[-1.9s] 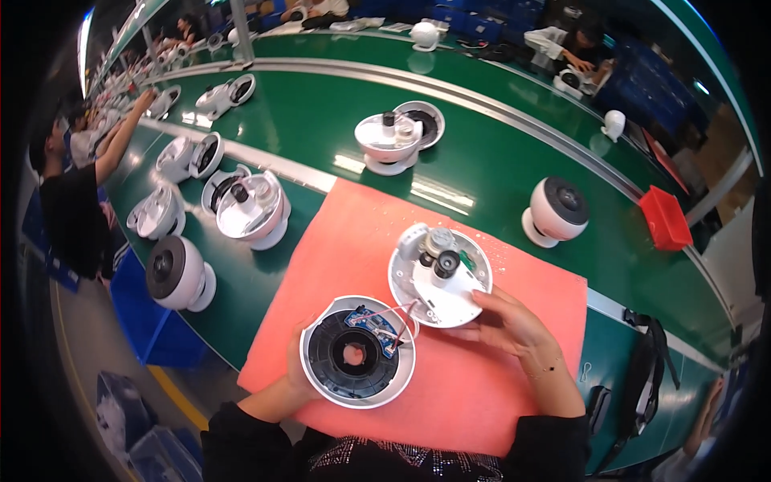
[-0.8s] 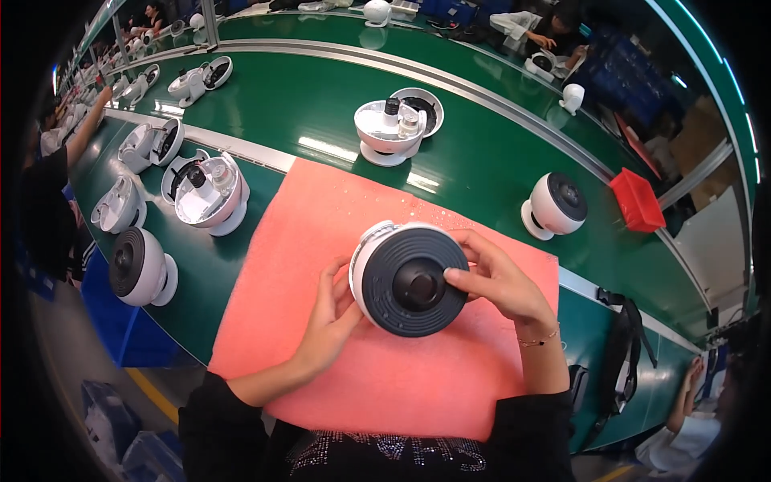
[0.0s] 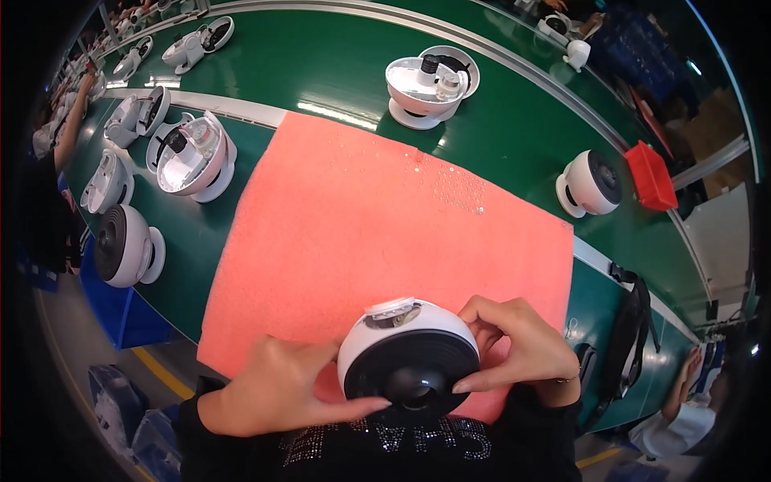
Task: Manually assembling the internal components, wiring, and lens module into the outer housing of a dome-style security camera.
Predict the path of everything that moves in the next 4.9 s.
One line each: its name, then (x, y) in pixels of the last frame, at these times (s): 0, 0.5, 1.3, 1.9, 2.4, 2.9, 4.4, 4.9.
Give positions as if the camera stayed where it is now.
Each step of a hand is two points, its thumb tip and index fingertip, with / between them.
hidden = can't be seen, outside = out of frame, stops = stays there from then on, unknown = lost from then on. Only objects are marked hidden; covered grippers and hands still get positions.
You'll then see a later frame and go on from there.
white dome camera with black face: (410, 359) (407, 361) (404, 363) (428, 207) (445, 73) (484, 122) (577, 177) (577, 177)
white dome camera with black face: (428, 88) (428, 88) (428, 88) (428, 88) (428, 88) (428, 88) (448, 261) (455, 259)
left hand: (375, 404)/(340, 355) (361, 389)/(322, 364) (381, 387)/(368, 344) (381, 242)/(367, 134) (369, 73)/(398, 61) (312, 63)/outside (223, 366)/(188, 288) (250, 374)/(215, 296)
right hand: (455, 386)/(455, 338) (442, 348)/(465, 329) (428, 352)/(424, 292) (424, 211)/(461, 123) (430, 138)/(491, 74) (484, 121)/(477, 126) (503, 206)/(487, 198) (344, 348)/(314, 305)

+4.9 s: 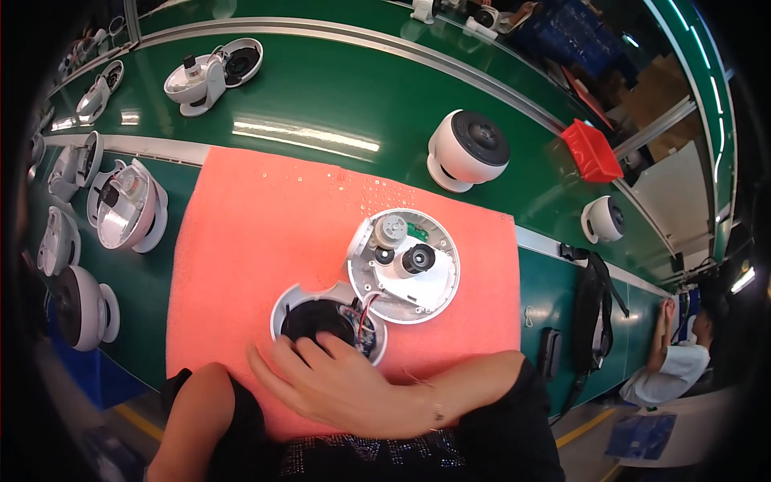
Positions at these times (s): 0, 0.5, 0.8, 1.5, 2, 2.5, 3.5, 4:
white dome camera with black face: (385, 280) (415, 269) (387, 346) (378, 350) (354, 342) (306, 327) (236, 315) (155, 186)
left hand: (219, 423)/(171, 355) (378, 307)/(340, 240) (331, 350)/(349, 273) (324, 396)/(319, 336) (309, 370)/(264, 346) (262, 351)/(220, 327) (199, 329)/(217, 284) (145, 236)/(151, 138)
right hand: (299, 382)/(261, 348) (481, 277)/(469, 236) (446, 359)/(430, 309) (411, 367)/(420, 333) (386, 317)/(419, 323) (312, 348)/(331, 287) (236, 302)/(257, 253) (143, 203)/(186, 125)

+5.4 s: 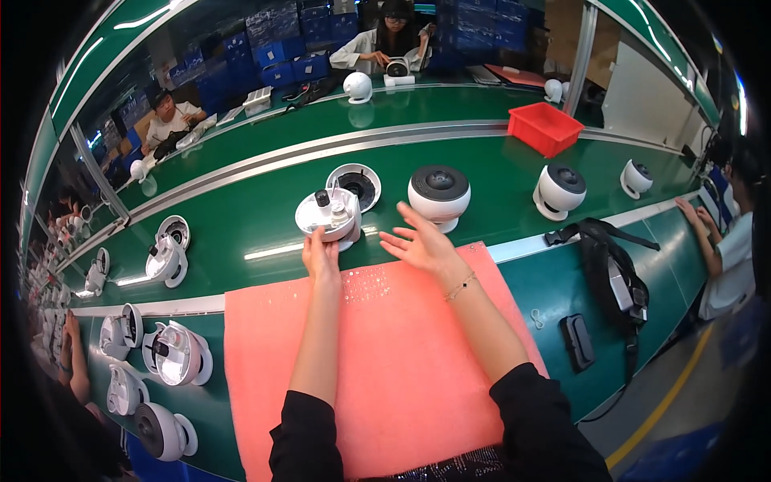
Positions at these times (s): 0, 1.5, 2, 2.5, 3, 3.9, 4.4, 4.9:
white dome camera with black face: (333, 210) (352, 391) (345, 388) (353, 396) (357, 397) (345, 390) stops
left hand: (316, 226)/(312, 225) (338, 457)/(323, 421) (358, 468)/(330, 431) (341, 463)/(328, 459) (338, 460)/(328, 457) (347, 462)/(329, 441) (339, 460)/(324, 441) (345, 457)/(333, 434)
right hand: (405, 206)/(403, 214) (422, 452)/(404, 419) (412, 461)/(397, 415) (428, 460)/(399, 443) (406, 454)/(393, 457) (407, 451)/(389, 416) (402, 451)/(379, 413) (399, 454)/(383, 413)

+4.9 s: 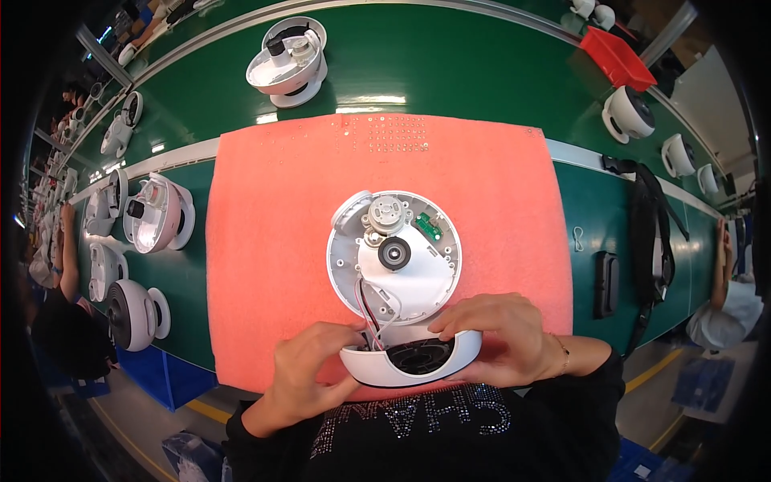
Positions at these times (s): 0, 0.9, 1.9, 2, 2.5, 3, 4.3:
white dome camera with black face: (398, 282) (395, 284) (384, 299) (375, 284) (385, 270) (355, 270) (350, 268)
left hand: (363, 366)/(357, 337) (373, 376)/(342, 333) (379, 340)/(355, 311) (365, 318)/(345, 280) (364, 324)/(366, 289) (353, 316)/(335, 279) (347, 288)/(306, 300)
right hand: (445, 380)/(444, 325) (445, 369)/(432, 305) (454, 334)/(457, 198) (467, 291)/(457, 181) (468, 296)/(454, 175) (436, 299)/(427, 204) (410, 298)/(371, 243)

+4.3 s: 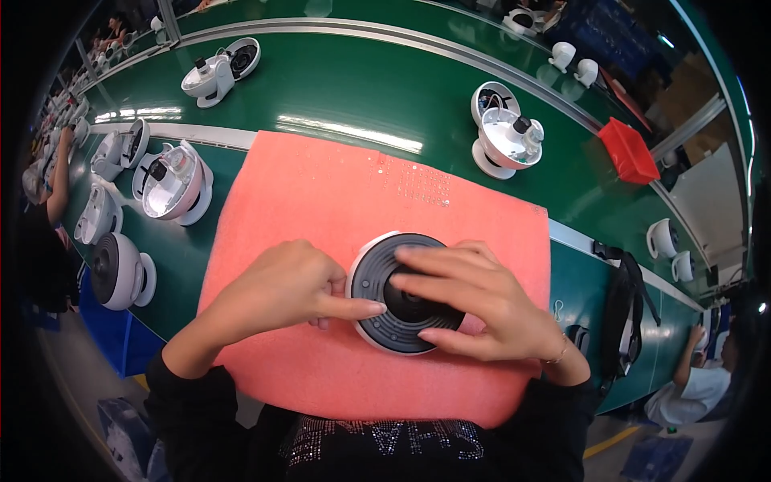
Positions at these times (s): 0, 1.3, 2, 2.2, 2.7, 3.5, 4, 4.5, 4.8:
white dome camera with black face: (406, 293) (490, 102) (531, 121) (529, 132) stops
white dome camera with black face: (506, 133) (506, 133) (506, 133) (506, 133) (565, 105) (375, 270) (389, 277) (405, 222) (403, 227)
left hand: (368, 312)/(324, 314) (308, 137)/(337, 87) (409, 138)/(431, 143) (407, 142)/(432, 152) (369, 117)/(416, 125) (259, 309)/(302, 266) (273, 317)/(303, 280) (345, 287)/(348, 259) (335, 272)/(330, 228)
right hand: (428, 331)/(410, 277) (387, 178)/(471, 75) (487, 123)/(483, 135) (556, 156)/(544, 166) (597, 142)/(602, 133) (436, 224)/(430, 201) (404, 380)/(371, 348) (447, 196)/(425, 176) (439, 199)/(429, 188)

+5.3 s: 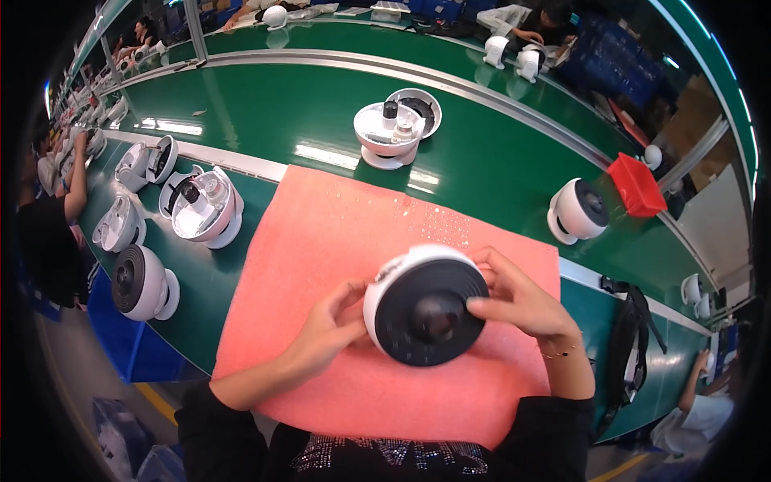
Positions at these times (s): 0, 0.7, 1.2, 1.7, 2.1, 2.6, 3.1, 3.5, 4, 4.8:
white dome camera with black face: (425, 305) (419, 341) (408, 344) (415, 337) (407, 338) (407, 338) (411, 340) (428, 306) (435, 175) (493, 168)
left hand: (376, 322)/(379, 290) (342, 369)/(351, 349) (357, 374)/(331, 349) (375, 363)/(329, 347) (372, 361)/(331, 342) (372, 359)/(328, 343) (381, 361)/(379, 319) (384, 370)/(370, 249) (298, 213)/(323, 128) (453, 163)/(438, 144)
right hand: (466, 309)/(457, 274) (463, 365)/(462, 325) (447, 351)/(466, 337) (438, 331)/(453, 298) (422, 389)/(390, 358) (421, 379)/(402, 346) (426, 333)/(424, 296) (407, 357)/(441, 259) (403, 297)/(484, 147) (473, 168)/(468, 184)

